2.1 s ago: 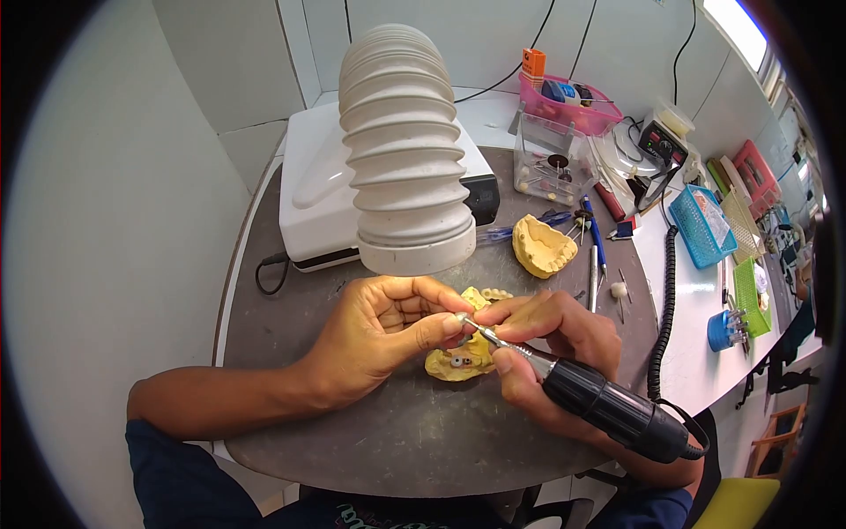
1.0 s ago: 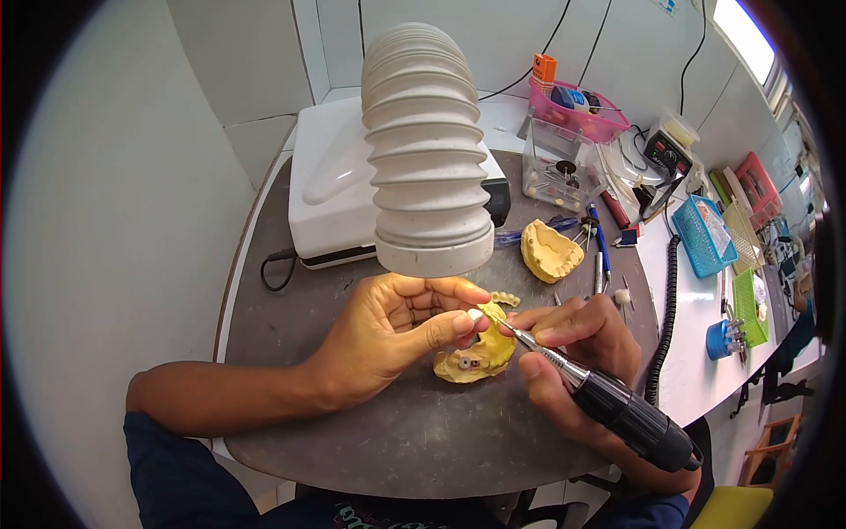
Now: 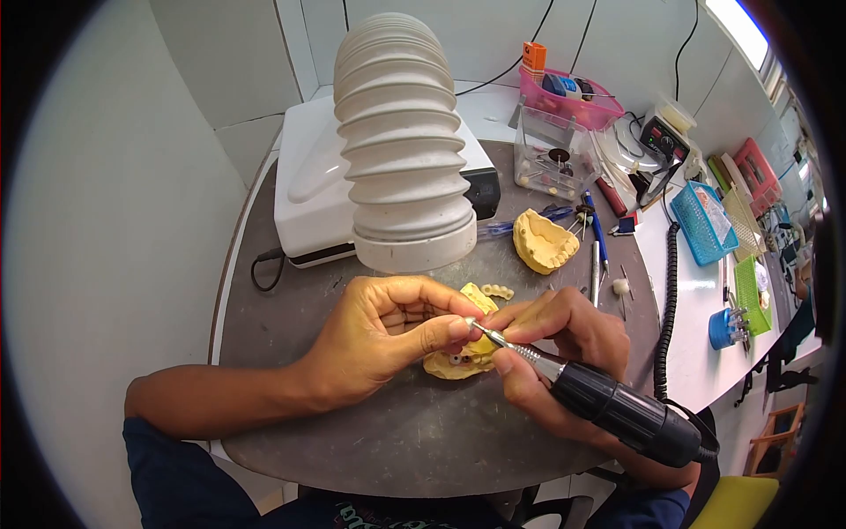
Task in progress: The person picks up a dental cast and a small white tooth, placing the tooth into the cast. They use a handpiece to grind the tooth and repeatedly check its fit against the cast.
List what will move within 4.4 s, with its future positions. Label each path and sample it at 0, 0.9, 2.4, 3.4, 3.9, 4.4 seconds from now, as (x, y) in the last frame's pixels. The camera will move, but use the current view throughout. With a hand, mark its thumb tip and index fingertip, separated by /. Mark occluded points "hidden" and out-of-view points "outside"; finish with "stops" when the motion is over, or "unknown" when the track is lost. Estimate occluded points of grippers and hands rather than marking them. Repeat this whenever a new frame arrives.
black and silver dental handpiece: (592, 395) (600, 396) (595, 393) (608, 399) stops
small white tooth: (469, 321) (470, 325) (471, 322) (464, 311) (457, 301) (464, 314)
left hand: (464, 321)/(475, 310) (465, 324)/(475, 313) (466, 322)/(472, 311) (455, 307)/(466, 295) stops
right hand: (491, 359)/(513, 331) (493, 357)/(513, 335) (493, 356)/(511, 334) (513, 359)/(535, 332) (515, 354)/(537, 329) (508, 358)/(532, 330)

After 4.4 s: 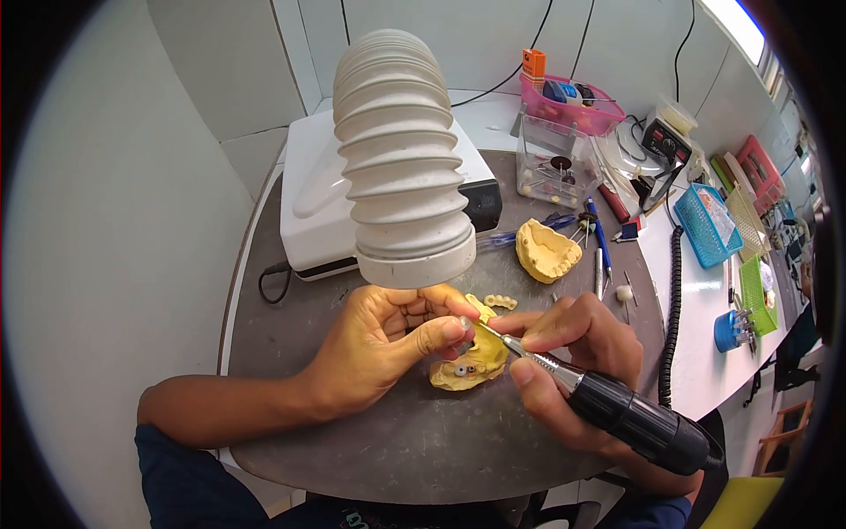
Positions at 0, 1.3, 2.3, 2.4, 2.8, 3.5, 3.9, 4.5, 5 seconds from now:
black and silver dental handpiece: (608, 403) (592, 407) (583, 411) (585, 411) (600, 411) (584, 412) stops
left hand: (459, 322)/(469, 307) (466, 345)/(467, 325) (466, 341)/(464, 326) (466, 342)/(464, 327) (463, 336)/(464, 321) (466, 343)/(469, 325) stops
right hand: (510, 368)/(532, 341) (496, 374)/(509, 348) (492, 371)/(508, 350) (491, 371)/(507, 350) (506, 378)/(526, 353) (493, 374)/(510, 348) stops

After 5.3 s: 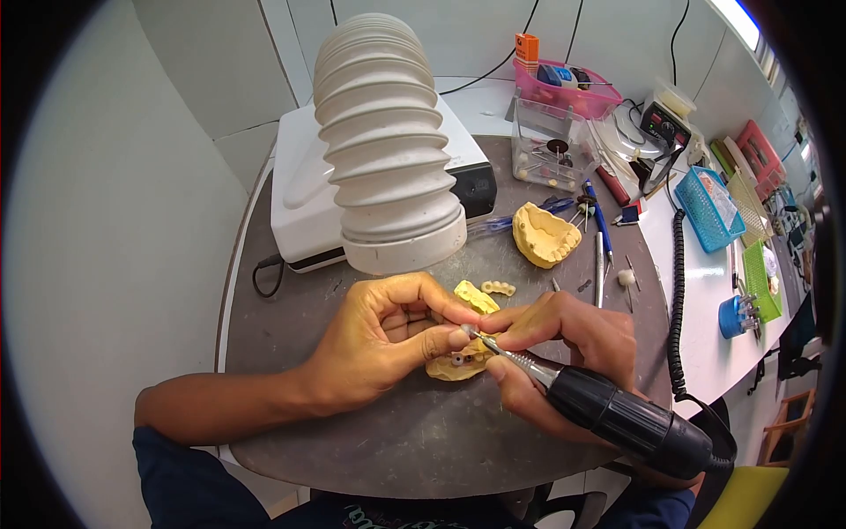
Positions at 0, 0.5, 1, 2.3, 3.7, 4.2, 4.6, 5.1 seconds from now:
black and silver dental handpiece: (592, 401) (591, 406) (589, 412) (601, 414) (648, 367) (636, 332) (600, 360) (562, 376)
small white tooth: (468, 329) (469, 335) (469, 335) (469, 326) (462, 319) (445, 315) (445, 304) (450, 334)
left hand: (463, 334)/(468, 317) (465, 340)/(470, 323) (464, 341)/(468, 323) (464, 331)/(468, 312) (460, 334)/(467, 311) (441, 325)/(454, 307) (441, 313)/(455, 298) (438, 338)/(449, 320)
right hand: (492, 365)/(508, 337) (494, 372)/(509, 347) (490, 375)/(504, 347) (504, 373)/(521, 350) (557, 332)/(573, 309) (558, 297)/(560, 278) (511, 330)/(530, 297) (487, 363)/(513, 310)

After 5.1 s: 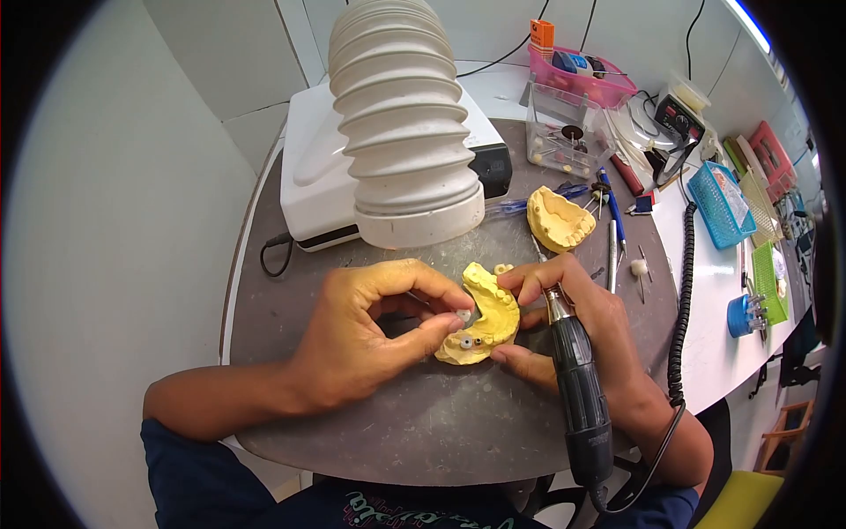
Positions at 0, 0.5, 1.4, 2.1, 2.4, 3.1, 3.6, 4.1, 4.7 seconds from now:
black and silver dental handpiece: (575, 364) (566, 373) (561, 379) (558, 382) (557, 382) (561, 376) (598, 365) (614, 368) (603, 371)
small white tooth: (463, 316) (478, 348) (476, 358) (475, 361) (474, 362) (456, 312) (454, 281) (456, 292) (458, 296)
left hand: (450, 320)/(462, 302) (464, 351)/(470, 335) (462, 367)/(469, 341) (463, 365)/(468, 346) (463, 368)/(467, 345) (450, 326)/(458, 302) (446, 286)/(460, 270) (447, 287)/(461, 276) (453, 303)/(462, 286)
right hand: (499, 348)/(528, 294) (500, 353)/(522, 299) (499, 365)/(526, 315) (499, 366)/(522, 321) (497, 366)/(522, 323) (501, 356)/(524, 313) (511, 343)/(538, 275) (512, 323)/(533, 298) (499, 335)/(517, 309)

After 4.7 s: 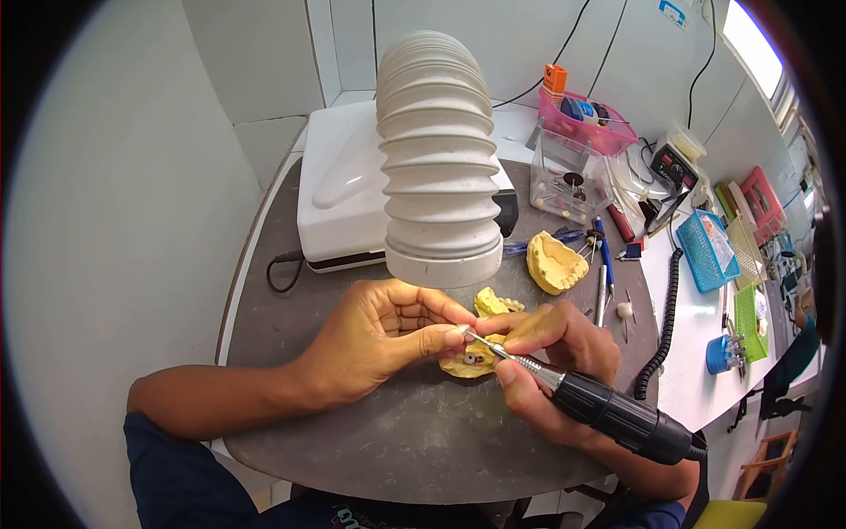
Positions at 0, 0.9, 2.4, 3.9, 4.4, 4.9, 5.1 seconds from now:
black and silver dental handpiece: (591, 401) (575, 406) (576, 412) (585, 419) stops
right hand: (500, 366)/(517, 344) (482, 367)/(497, 342) (485, 373)/(499, 348) (499, 379)/(515, 353) (488, 376)/(505, 352) stops

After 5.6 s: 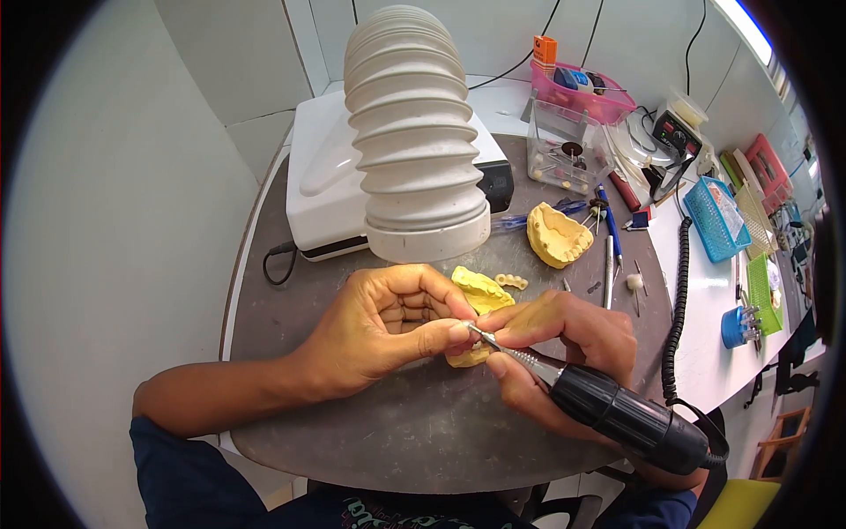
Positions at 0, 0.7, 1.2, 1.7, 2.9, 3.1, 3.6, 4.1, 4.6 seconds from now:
black and silver dental handpiece: (594, 398) (593, 397) (592, 404) (585, 409) (591, 405) (592, 402) (658, 363) (714, 309) (661, 273)
right hand: (491, 362)/(507, 337) (490, 362)/(506, 333) (487, 363)/(506, 341) (486, 370)/(499, 341) (495, 363)/(507, 337) (495, 364)/(508, 338) (565, 332)/(574, 316) (677, 325)/(687, 298) (656, 286)/(671, 250)

